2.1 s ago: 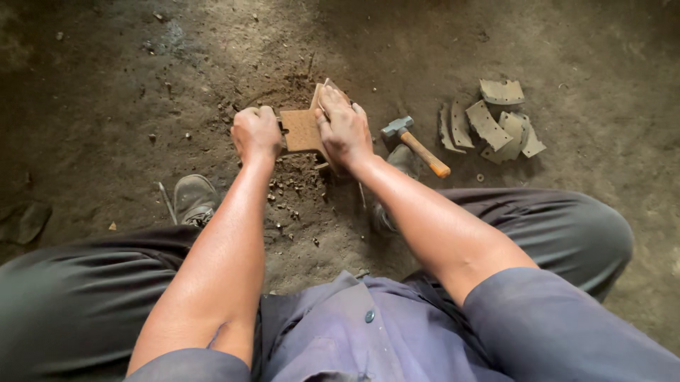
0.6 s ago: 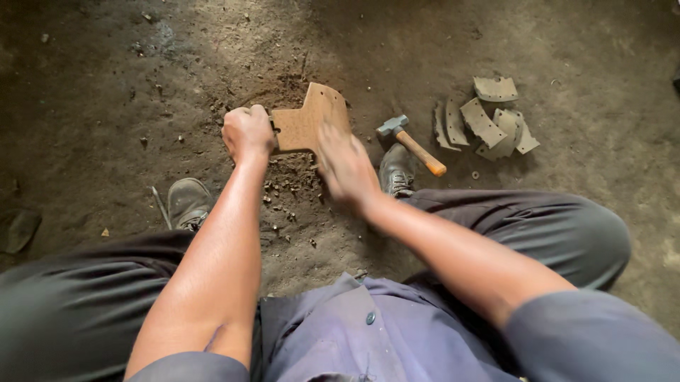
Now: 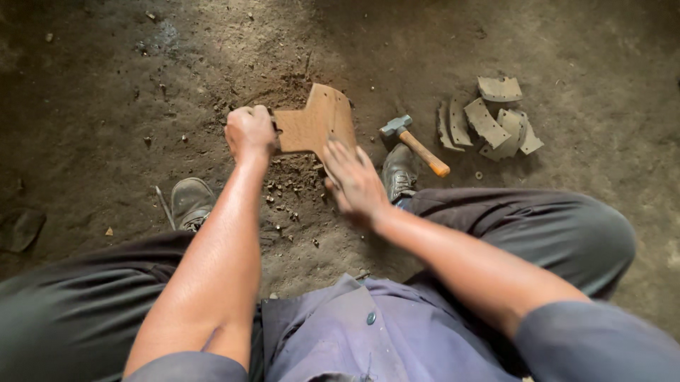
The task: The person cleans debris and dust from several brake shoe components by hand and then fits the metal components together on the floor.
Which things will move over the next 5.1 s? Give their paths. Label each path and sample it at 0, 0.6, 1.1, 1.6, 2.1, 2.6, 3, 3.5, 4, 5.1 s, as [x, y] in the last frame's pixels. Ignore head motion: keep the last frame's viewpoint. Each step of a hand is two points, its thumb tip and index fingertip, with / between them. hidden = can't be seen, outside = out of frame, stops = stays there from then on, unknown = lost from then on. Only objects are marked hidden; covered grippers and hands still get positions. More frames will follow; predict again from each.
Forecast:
small piece of sandpaper: [337, 146] [328, 100] [325, 85] [325, 91] [324, 105] [318, 120] [317, 113] [310, 136] [310, 139] [294, 102]
right hand: [327, 175]/[326, 144] [315, 127]/[314, 95] [310, 107]/[314, 81] [305, 118]/[309, 92] [308, 123]/[313, 98] [304, 149]/[305, 120] [302, 144]/[304, 115] [299, 169]/[296, 135] [294, 168]/[289, 139] [287, 138]/[282, 109]

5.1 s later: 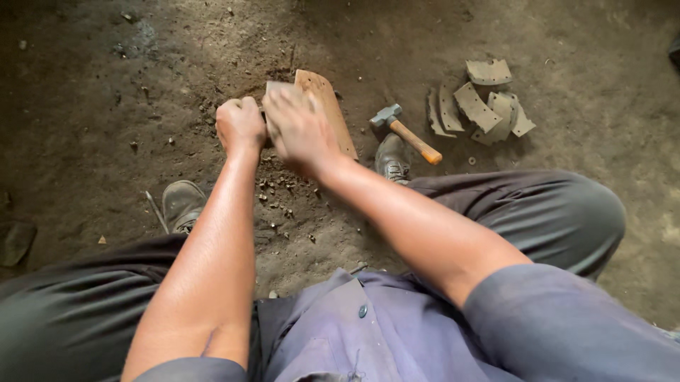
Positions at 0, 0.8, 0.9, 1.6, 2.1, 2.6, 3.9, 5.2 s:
curved metal brake shoe: [303, 112] [288, 118] [289, 117] [302, 117] [302, 119] [301, 120] [292, 122] [295, 121]
small piece of sandpaper: [279, 91] [306, 84] [306, 85] [331, 142] [330, 144] [327, 135] [316, 83] [326, 129]
left hand: [247, 98]/[251, 113] [246, 101]/[255, 116] [246, 100]/[253, 115] [244, 105]/[250, 123] [243, 103]/[248, 121] [242, 104]/[249, 124] [274, 99]/[256, 112] [275, 102]/[257, 114]
right hand: [275, 128]/[268, 99] [293, 105]/[294, 82] [293, 108]/[295, 85] [320, 170]/[321, 142] [321, 174]/[322, 146] [316, 170]/[319, 138] [296, 105]/[308, 79] [311, 151]/[319, 121]

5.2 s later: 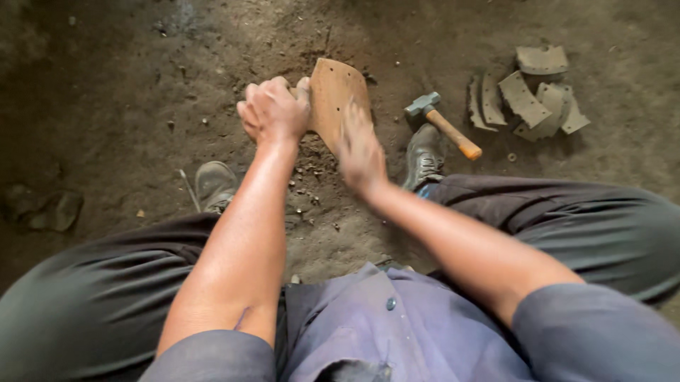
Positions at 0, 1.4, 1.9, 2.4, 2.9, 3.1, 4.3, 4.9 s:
small piece of sandpaper: [356, 115] [364, 133] [362, 130] [362, 117] [364, 108] [363, 117] [371, 123] [314, 102]
right hand: [339, 136]/[350, 105] [347, 141]/[366, 121] [344, 135]/[355, 115] [345, 131]/[355, 108] [352, 111]/[360, 97] [353, 125]/[358, 111] [375, 118]/[376, 115] [320, 132]/[322, 111]

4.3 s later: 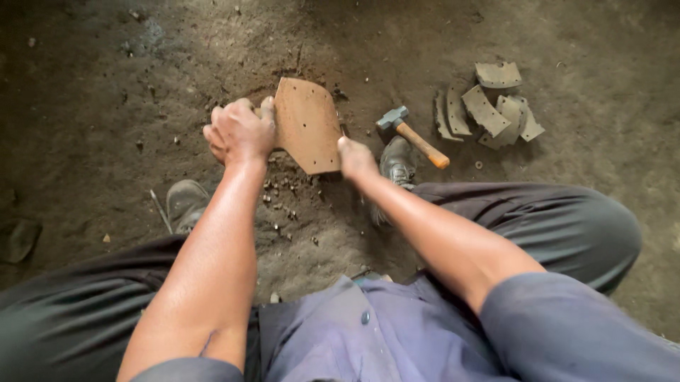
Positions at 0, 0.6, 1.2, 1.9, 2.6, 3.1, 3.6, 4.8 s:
curved metal brake shoe: [296, 125] [298, 119] [289, 127] [288, 131] [297, 122] [303, 114] [332, 112] [244, 148]
small piece of sandpaper: [344, 138] [285, 121] [321, 108] [286, 92] [296, 116] [353, 128] [373, 140] [327, 169]
left hand: [271, 101]/[252, 114] [263, 102]/[251, 116] [256, 106]/[254, 125] [259, 103]/[260, 120] [260, 106]/[256, 116] [262, 87]/[261, 104] [314, 118]/[306, 71] [198, 167]/[204, 175]
right hand: [347, 133]/[349, 130] [293, 150]/[294, 129] [316, 109]/[313, 91] [293, 125]/[275, 108] [298, 143]/[288, 128] [358, 126]/[352, 125] [385, 126]/[384, 132] [332, 157]/[332, 161]

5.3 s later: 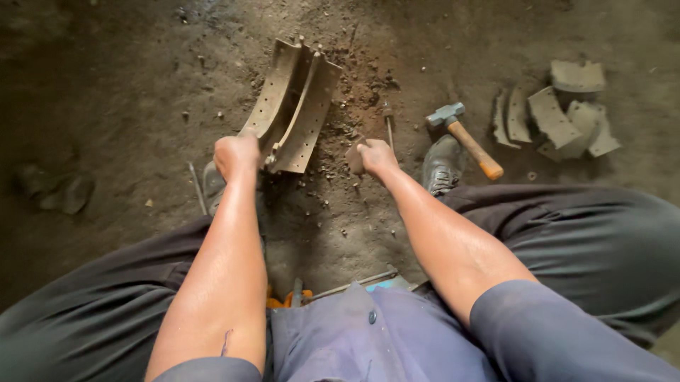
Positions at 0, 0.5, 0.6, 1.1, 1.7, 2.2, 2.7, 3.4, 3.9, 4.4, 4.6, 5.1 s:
curved metal brake shoe: [292, 108] [292, 111] [292, 116] [337, 142] [335, 115] [335, 120] [330, 146] [323, 144] [330, 187] [283, 175] [288, 169] [305, 140]
small piece of sandpaper: [355, 157] [362, 160] [364, 160] [375, 147] [334, 183] [335, 182] [355, 149] [353, 145] [365, 138] [362, 146] [341, 156] [338, 166]
left hand: [246, 129]/[242, 144] [285, 165]/[272, 158] [286, 166]/[274, 159] [302, 181]/[292, 171] [310, 179]/[295, 169] [310, 188]/[293, 172] [355, 236]/[328, 220] [310, 117]/[279, 66] [281, 168]/[275, 162] [262, 162]/[250, 159] [262, 149]/[247, 150] [281, 91]/[271, 107]
right hand: [361, 147]/[364, 149] [371, 148]/[366, 151] [373, 147]/[369, 152] [380, 143]/[383, 140] [332, 192]/[334, 194] [336, 190]/[340, 185] [357, 137]/[359, 140] [354, 148]/[354, 138] [371, 137]/[375, 128] [369, 141]/[372, 130] [351, 147]/[356, 136] [345, 158]/[344, 154]

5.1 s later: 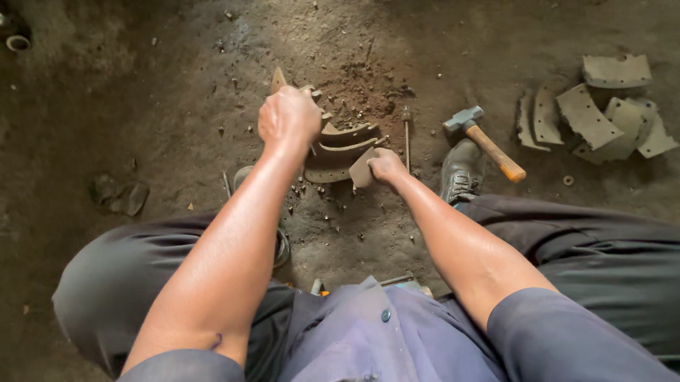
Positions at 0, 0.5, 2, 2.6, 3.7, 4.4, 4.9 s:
small piece of sandpaper: [362, 170] [367, 175] [338, 187] [345, 187] [337, 200] [343, 190] [342, 202]
left hand: [304, 94]/[295, 111] [285, 117]/[244, 107] [298, 122]/[270, 109] [303, 115]/[272, 102] stops
right hand: [369, 162]/[368, 158] [377, 165]/[376, 160] [343, 213]/[336, 180] [339, 217]/[343, 188] [326, 222]/[332, 189] [331, 221]/[333, 194] [327, 229]/[333, 197]

